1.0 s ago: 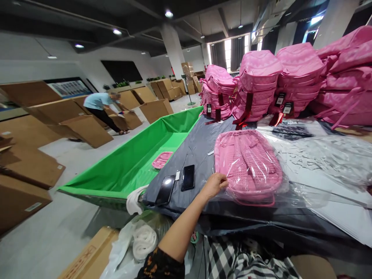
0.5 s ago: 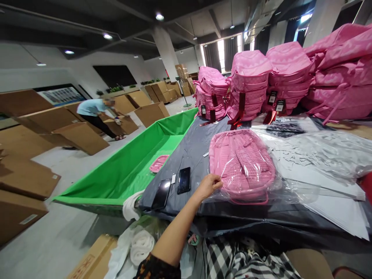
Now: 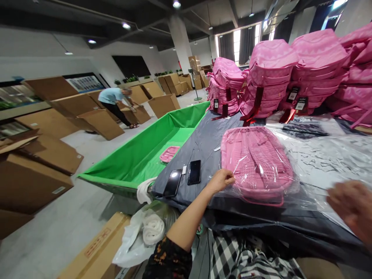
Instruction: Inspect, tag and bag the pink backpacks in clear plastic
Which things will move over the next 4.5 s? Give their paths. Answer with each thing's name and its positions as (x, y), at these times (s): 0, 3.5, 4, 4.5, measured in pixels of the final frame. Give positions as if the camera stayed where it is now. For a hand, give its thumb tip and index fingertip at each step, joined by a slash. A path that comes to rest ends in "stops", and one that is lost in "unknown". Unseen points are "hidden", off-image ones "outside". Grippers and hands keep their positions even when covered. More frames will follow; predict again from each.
pink backpack in clear plastic bag: (256, 164) (154, 161) stops
pink shark-pattern backpack: (273, 56) (273, 56) (273, 56) (261, 68)
right hand: (334, 189)/(321, 196) (254, 175)/(254, 178) (263, 131)/(264, 131) (255, 121)/(257, 120)

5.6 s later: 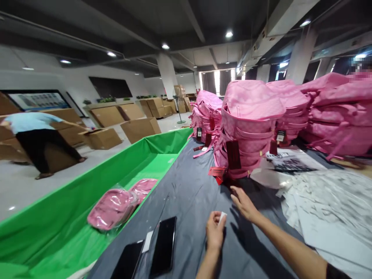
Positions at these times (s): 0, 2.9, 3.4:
pink shark-pattern backpack: (251, 104) outside outside
right hand: (232, 198)/(229, 191) outside outside

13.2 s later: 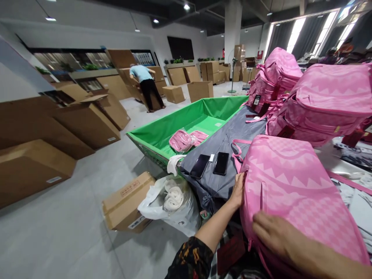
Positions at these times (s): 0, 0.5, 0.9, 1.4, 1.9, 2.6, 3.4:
pink shark-pattern backpack: (296, 201) (296, 204) (269, 207) (299, 200) (302, 198) (297, 201) (302, 188)
left hand: (248, 184)/(248, 175) (251, 181)/(246, 187) (252, 181)/(255, 179) (259, 186)/(258, 177) (259, 187)/(260, 181) (259, 238)/(250, 243) (340, 267)/(324, 252)
right hand: (259, 224)/(257, 230) (248, 177)/(246, 179) (254, 175)/(248, 169) (260, 174)/(254, 172) (260, 177)/(254, 177) (247, 167)/(254, 174) (343, 270)/(331, 255)

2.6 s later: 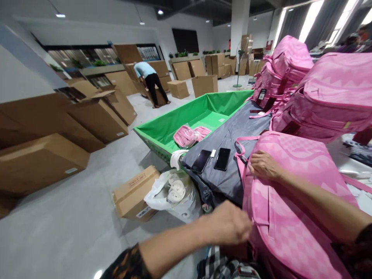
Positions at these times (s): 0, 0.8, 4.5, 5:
pink shark-pattern backpack: (296, 198) (300, 184) (298, 194) (344, 210)
left hand: (255, 231)/(246, 235) (335, 263)/(321, 247) (278, 217)/(276, 200) unknown
right hand: (248, 162)/(255, 169) (339, 265)/(327, 251) outside/(315, 263) outside

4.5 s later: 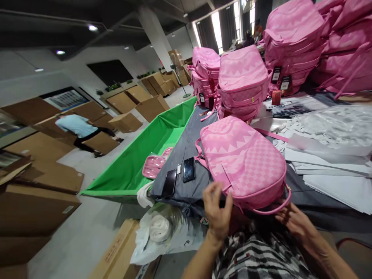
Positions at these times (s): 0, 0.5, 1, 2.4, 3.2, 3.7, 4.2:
pink shark-pattern backpack: (243, 163) (244, 162) (230, 158) stops
sheet of white tissue paper: hidden hidden hidden (337, 188) (317, 237) (278, 226) hidden
right hand: (280, 206)/(273, 203) (235, 240)/(240, 244) (229, 215)/(226, 213) (337, 179)/(335, 176) (315, 225)/(319, 223) (279, 216)/(273, 212) unknown

